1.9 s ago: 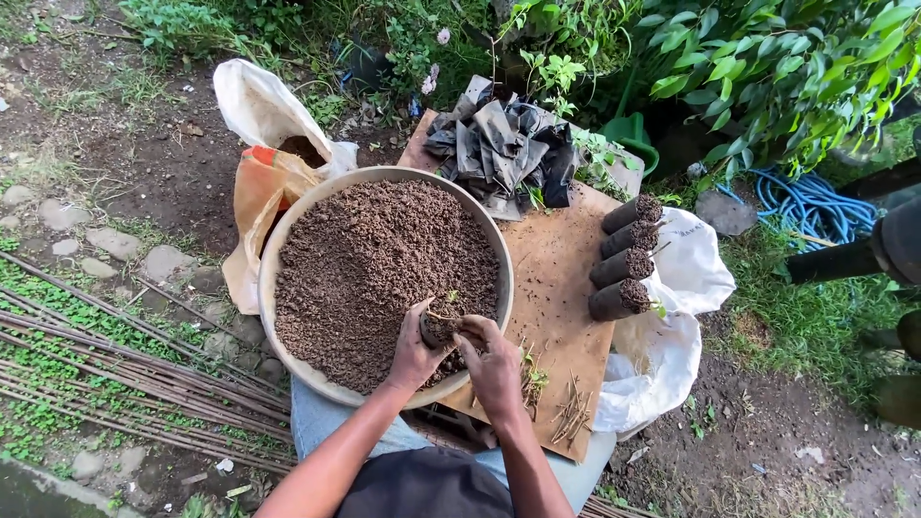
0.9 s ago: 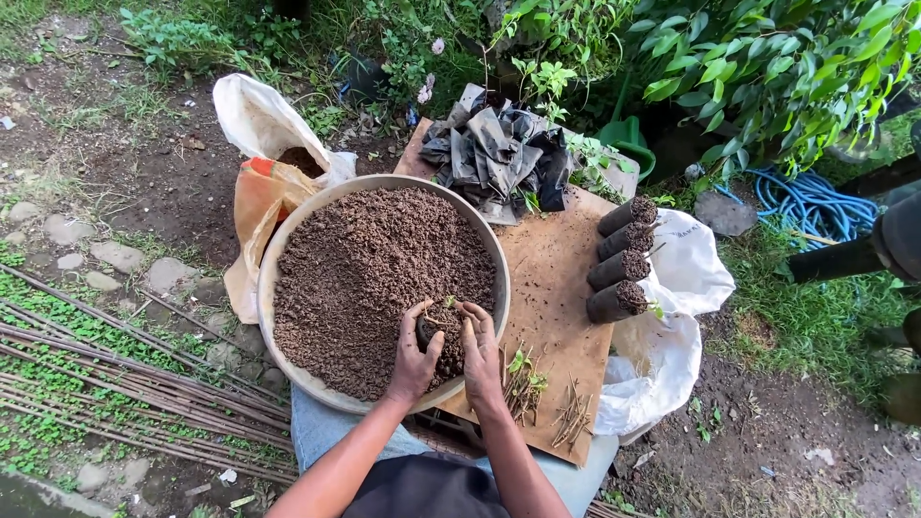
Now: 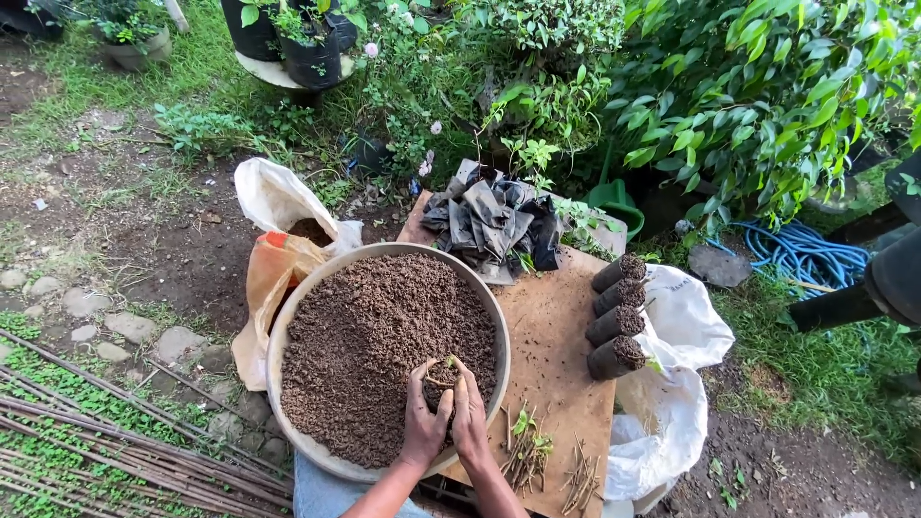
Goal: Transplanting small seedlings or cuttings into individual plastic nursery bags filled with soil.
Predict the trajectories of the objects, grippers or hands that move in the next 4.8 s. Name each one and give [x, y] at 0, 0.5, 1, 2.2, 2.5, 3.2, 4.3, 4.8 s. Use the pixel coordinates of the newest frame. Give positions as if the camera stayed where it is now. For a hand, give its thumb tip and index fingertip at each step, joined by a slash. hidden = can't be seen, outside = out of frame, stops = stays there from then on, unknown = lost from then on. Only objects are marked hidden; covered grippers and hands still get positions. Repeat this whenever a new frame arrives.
left hand: [448, 390]/[434, 363] [449, 398]/[438, 366] [447, 426]/[437, 363] [471, 412]/[438, 366] stops
right hand: [462, 381]/[454, 356] [471, 385]/[454, 359] [463, 357]/[461, 347] [467, 388]/[463, 372] [462, 380]/[460, 371] [457, 368]/[447, 359] [497, 350]/[450, 324] [505, 350]/[453, 324]

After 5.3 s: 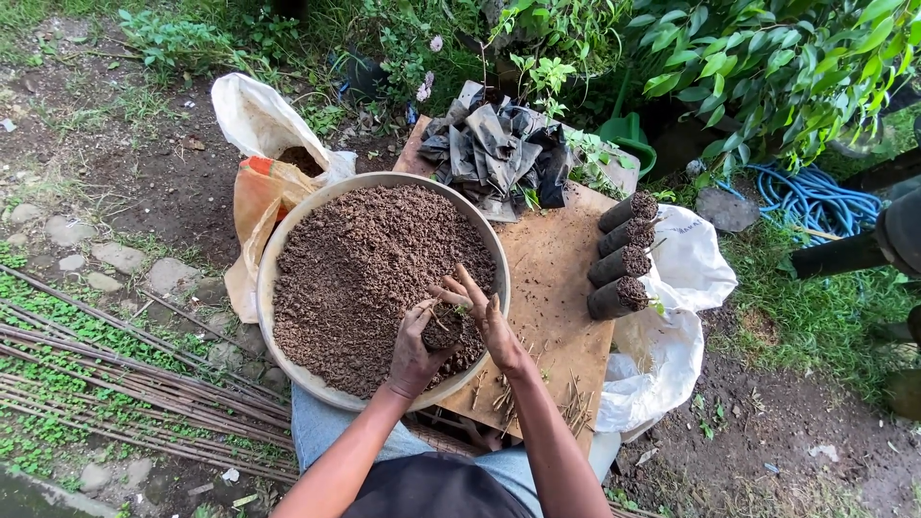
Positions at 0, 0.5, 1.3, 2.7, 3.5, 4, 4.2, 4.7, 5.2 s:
left hand: [464, 347]/[432, 311] [460, 347]/[424, 320] [459, 348]/[435, 307] [405, 325]/[429, 295] [467, 356]/[437, 305] stops
right hand: [502, 297]/[458, 263] [504, 296]/[461, 265] [493, 298]/[465, 264] [440, 295]/[431, 276] [449, 275]/[447, 259] [473, 315]/[466, 308] [473, 322]/[467, 319] [456, 297]/[446, 292] [447, 301]/[443, 305]

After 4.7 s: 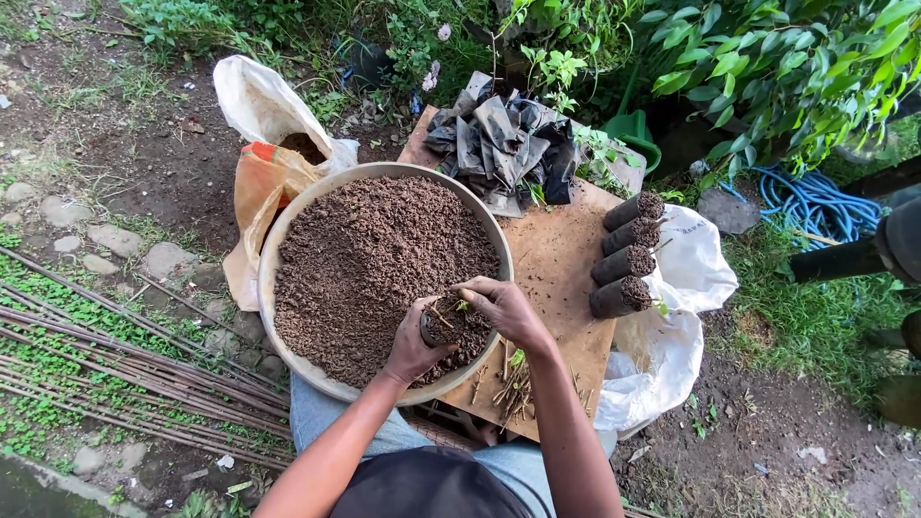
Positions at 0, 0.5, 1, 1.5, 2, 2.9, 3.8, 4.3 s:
left hand: [464, 349]/[438, 300] [465, 351]/[438, 301] [466, 350]/[437, 296] [457, 345]/[440, 299] [456, 350]/[421, 300] [457, 346]/[441, 298] [458, 348]/[444, 298] [452, 334]/[450, 300]
right hand: [461, 292]/[450, 287] [451, 296]/[447, 300] [428, 281]/[417, 296] [455, 289]/[425, 302] [491, 300]/[426, 289] [490, 321]/[460, 280] [456, 332]/[458, 289] [427, 341]/[463, 290]

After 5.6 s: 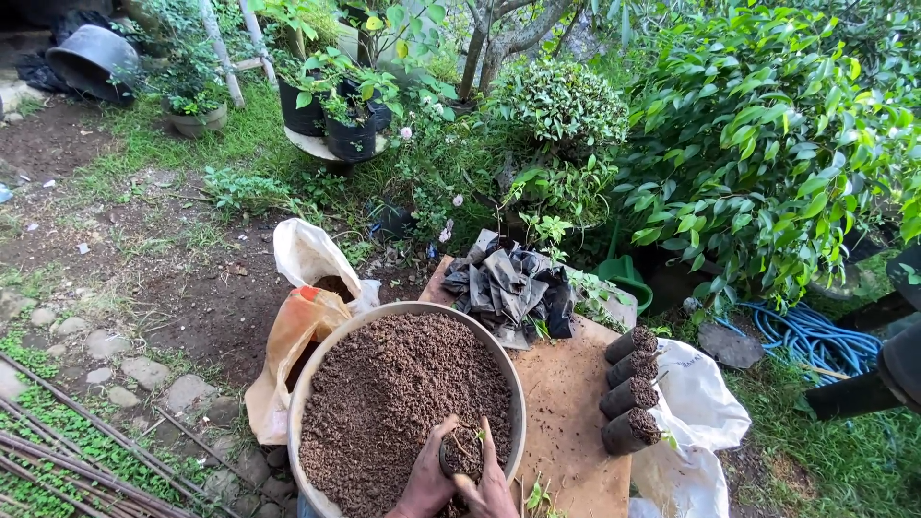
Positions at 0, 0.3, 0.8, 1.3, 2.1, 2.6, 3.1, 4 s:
left hand: [474, 463]/[454, 419] [482, 478]/[452, 430] [478, 480]/[454, 433] [475, 470]/[438, 429] [473, 469]/[445, 429] unknown
right hand: [457, 478]/[488, 420] [483, 434]/[487, 410] [496, 446]/[483, 446] [485, 430]/[486, 426] [483, 462]/[476, 456] [482, 458]/[471, 451] [481, 453]/[478, 443] [465, 469]/[466, 458]

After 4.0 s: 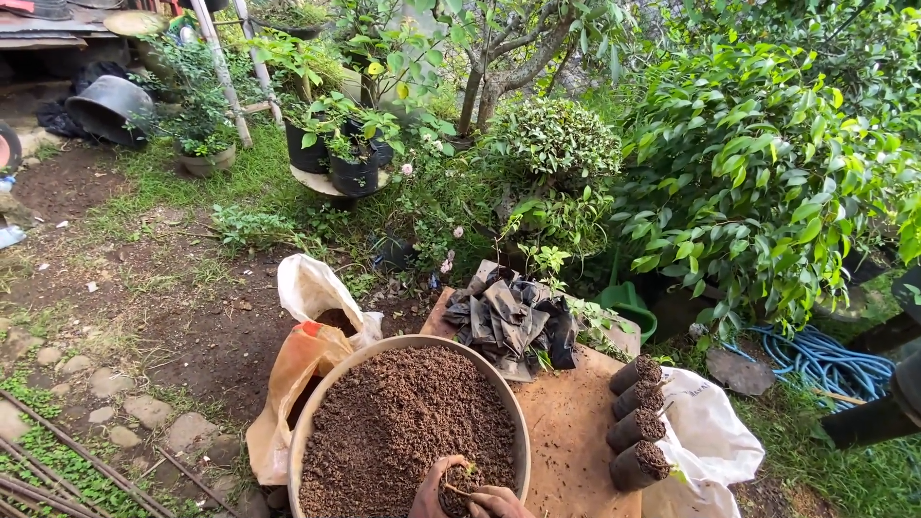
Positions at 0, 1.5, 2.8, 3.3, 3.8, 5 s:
left hand: [474, 494]/[464, 458] [450, 494]/[450, 455] [432, 476]/[458, 454] [473, 516]/[449, 461] stops
right hand: [469, 505]/[470, 494] [469, 503]/[480, 465] [453, 510]/[479, 460] [494, 454]/[497, 435] [492, 455]/[490, 459] [473, 502]/[473, 497]

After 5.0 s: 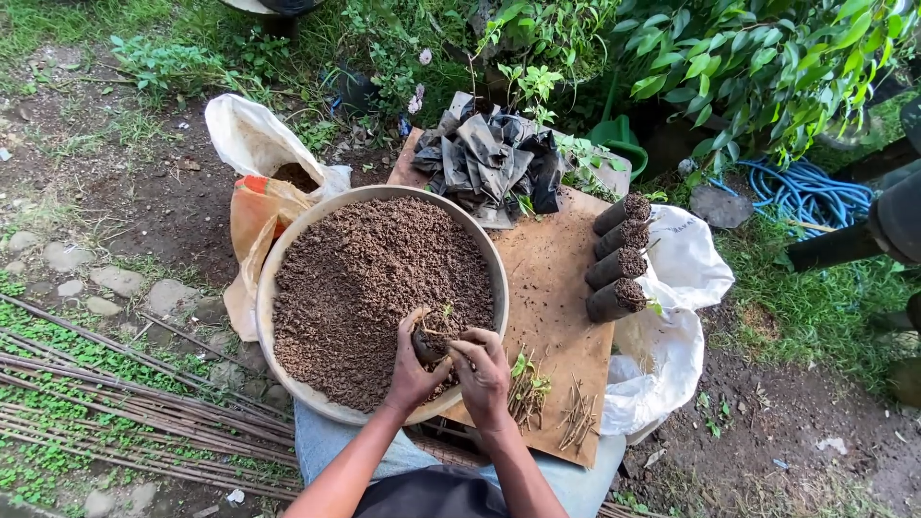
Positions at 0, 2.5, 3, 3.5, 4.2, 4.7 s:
right hand: [452, 347]/[452, 343] [454, 307]/[454, 289] [469, 319]/[466, 324] [475, 331]/[475, 333] [477, 313]/[477, 300] [460, 324]/[451, 317]

